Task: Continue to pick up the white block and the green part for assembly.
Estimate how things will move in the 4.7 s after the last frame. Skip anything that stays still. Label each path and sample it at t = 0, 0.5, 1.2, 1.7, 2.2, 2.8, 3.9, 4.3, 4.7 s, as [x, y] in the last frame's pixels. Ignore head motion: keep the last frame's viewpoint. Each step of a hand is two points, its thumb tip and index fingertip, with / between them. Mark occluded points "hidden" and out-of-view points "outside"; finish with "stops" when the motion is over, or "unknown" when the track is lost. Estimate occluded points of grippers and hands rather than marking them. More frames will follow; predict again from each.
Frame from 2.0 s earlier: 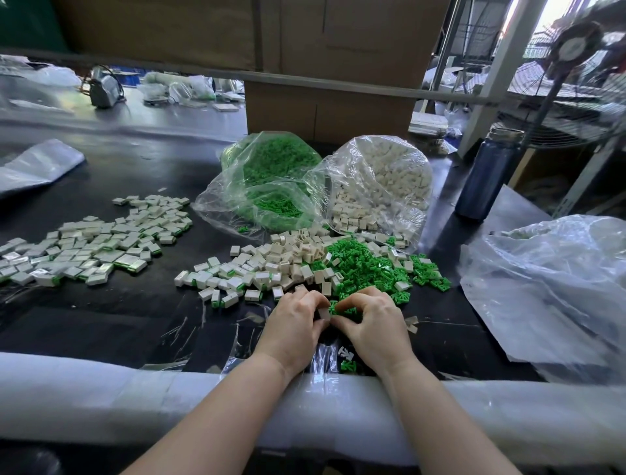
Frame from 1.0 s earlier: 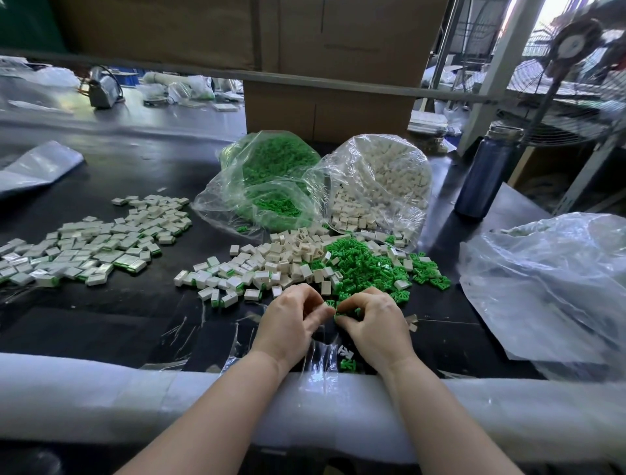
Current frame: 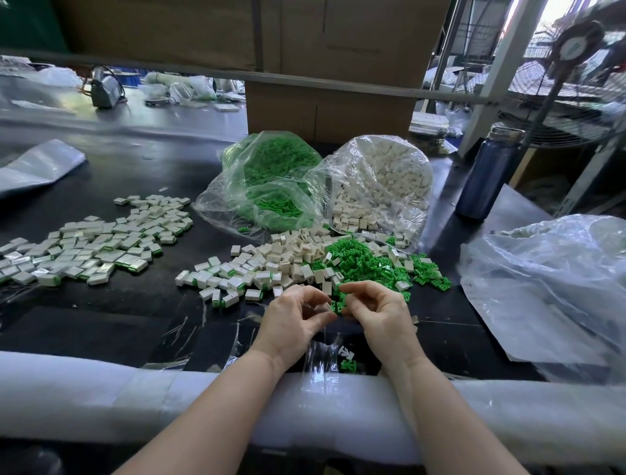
white plastic block: [323, 308] [328, 310] [328, 312] [331, 322] [333, 324] [330, 307] stops
small green plastic part: [344, 298] [336, 307] [334, 308] [336, 315] [338, 316] [336, 305] stops
left hand: [334, 311]/[331, 300] [334, 313]/[336, 306] [330, 309]/[334, 306] [331, 317]/[339, 317] [336, 321]/[340, 320] [328, 301]/[333, 307] [333, 306]/[338, 304] [330, 303]/[333, 300] [330, 309]/[337, 305]
right hand: [345, 296]/[338, 290] [335, 305]/[339, 299] [332, 309]/[337, 307] [333, 324]/[339, 316] [333, 326]/[339, 318] [335, 302]/[337, 305] [335, 307]/[333, 302] [335, 304]/[334, 304] [332, 306]/[333, 311]

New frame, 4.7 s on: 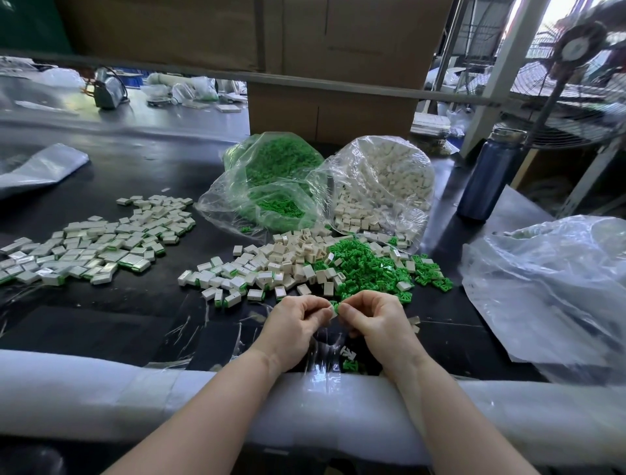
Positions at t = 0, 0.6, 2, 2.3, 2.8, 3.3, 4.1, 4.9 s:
left hand: [332, 309]/[339, 306] [334, 314]/[338, 312] [340, 310]/[346, 307] [339, 315]/[349, 313] [337, 319]/[350, 314] stops
right hand: [334, 307]/[335, 312] [333, 313]/[335, 320] [331, 298]/[321, 308] [328, 304]/[318, 314] stops

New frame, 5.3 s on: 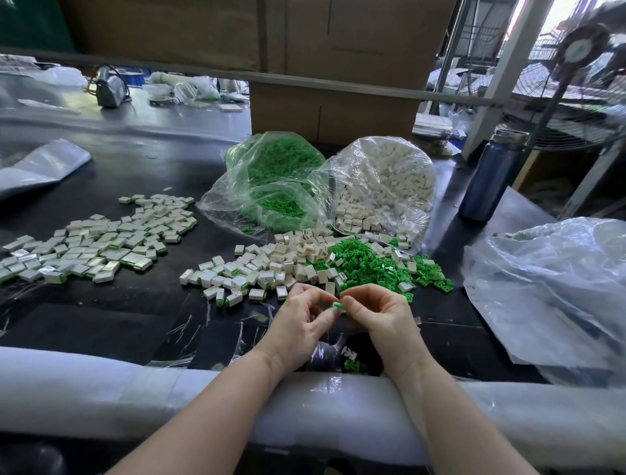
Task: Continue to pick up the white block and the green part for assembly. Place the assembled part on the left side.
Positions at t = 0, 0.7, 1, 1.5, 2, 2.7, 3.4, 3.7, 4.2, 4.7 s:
white plastic block: [335, 309] [286, 281] hidden hidden hidden hidden hidden hidden hidden hidden
small green plastic part: [337, 306] [291, 279] hidden hidden hidden hidden hidden hidden hidden hidden
white plastic block: hidden [305, 291] [305, 291] [310, 299] [315, 307] [324, 305] [333, 312] [333, 314] [334, 320] [333, 312]
left hand: [340, 307]/[342, 306] [286, 283]/[290, 273] [285, 289]/[261, 266] [324, 305]/[318, 278] [316, 300]/[312, 282] [322, 306]/[332, 299] [336, 315]/[339, 308] [334, 312]/[336, 307] [334, 316]/[341, 314] [339, 319]/[340, 305]
right hand: [340, 298]/[338, 299] [354, 294]/[355, 303] [359, 294]/[359, 302] [343, 304]/[335, 289] [335, 308]/[334, 294] [338, 307]/[339, 304] [339, 306]/[341, 304] [336, 312]/[339, 310] [336, 319]/[341, 307] [339, 311]/[340, 308]

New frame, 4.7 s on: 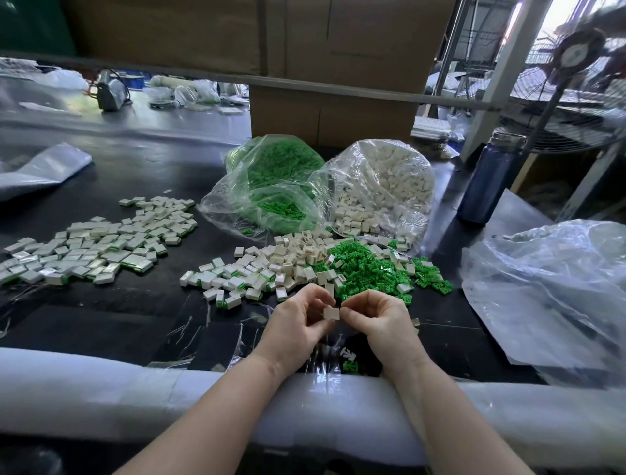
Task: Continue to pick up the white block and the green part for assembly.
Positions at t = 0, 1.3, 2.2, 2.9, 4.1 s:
left hand: [338, 320]/[338, 306] [334, 315]/[333, 307] [335, 309]/[342, 308] [338, 310]/[345, 306] [337, 321]/[348, 319]
right hand: [338, 312]/[339, 309] [338, 309]/[336, 306] [336, 308]/[336, 313] [331, 300]/[317, 313] [330, 309]/[323, 320]

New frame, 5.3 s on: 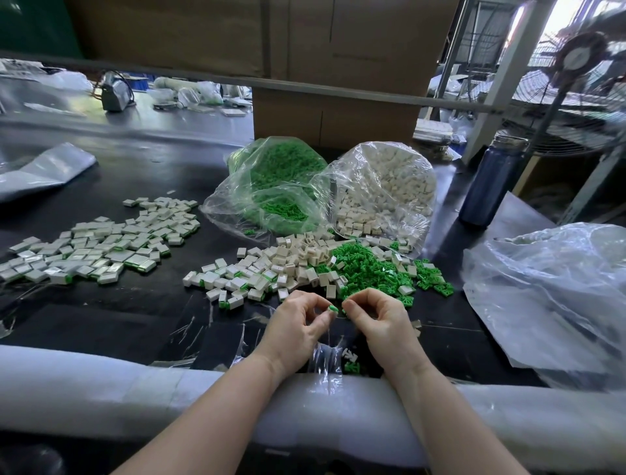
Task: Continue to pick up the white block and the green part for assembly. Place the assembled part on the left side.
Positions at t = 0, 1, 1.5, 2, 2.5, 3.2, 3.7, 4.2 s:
white plastic block: [332, 292] [332, 292] [330, 298] [328, 304] [326, 310] [329, 317] [333, 313] [333, 311]
left hand: [333, 307]/[334, 307] [316, 301]/[301, 269] [351, 321]/[339, 281] [336, 306]/[332, 295] [329, 305]/[329, 288] [329, 314]/[332, 306] [335, 313]/[337, 308] [333, 310]/[334, 311]
right hand: [340, 304]/[340, 308] [368, 303]/[362, 300] [358, 305]/[360, 283] [358, 311]/[343, 296] [347, 313]/[354, 313] [347, 309]/[353, 308] [344, 305]/[346, 303] [339, 308]/[339, 309]

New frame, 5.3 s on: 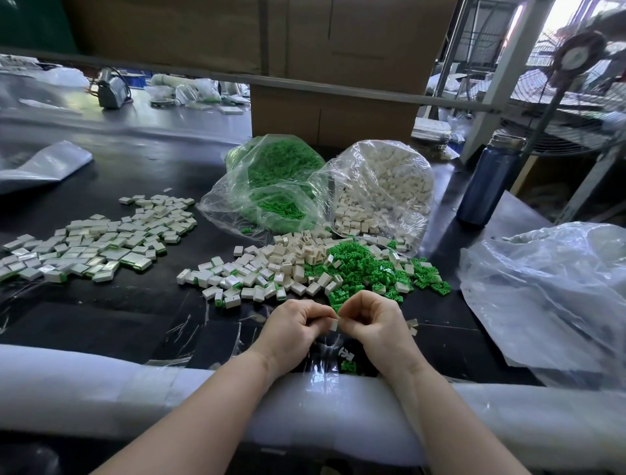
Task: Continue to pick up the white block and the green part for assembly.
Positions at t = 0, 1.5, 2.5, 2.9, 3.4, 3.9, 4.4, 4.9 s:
white plastic block: [333, 324] [331, 305] [333, 304] [332, 306] [331, 304] hidden hidden hidden
small green plastic part: [337, 316] [340, 303] [337, 302] [336, 305] hidden hidden hidden hidden
left hand: [332, 318]/[340, 315] [333, 303]/[339, 302] [340, 305]/[341, 299] [334, 307]/[337, 306] [339, 308]/[345, 302] [342, 313]/[350, 307] [343, 318]/[349, 311] [342, 321]/[347, 314]
right hand: [332, 322]/[337, 318] [338, 301]/[339, 306] [333, 304]/[338, 308] [333, 306]/[335, 307] [331, 295]/[318, 299] [331, 304]/[318, 305] [330, 305]/[321, 309] [332, 307]/[324, 314]

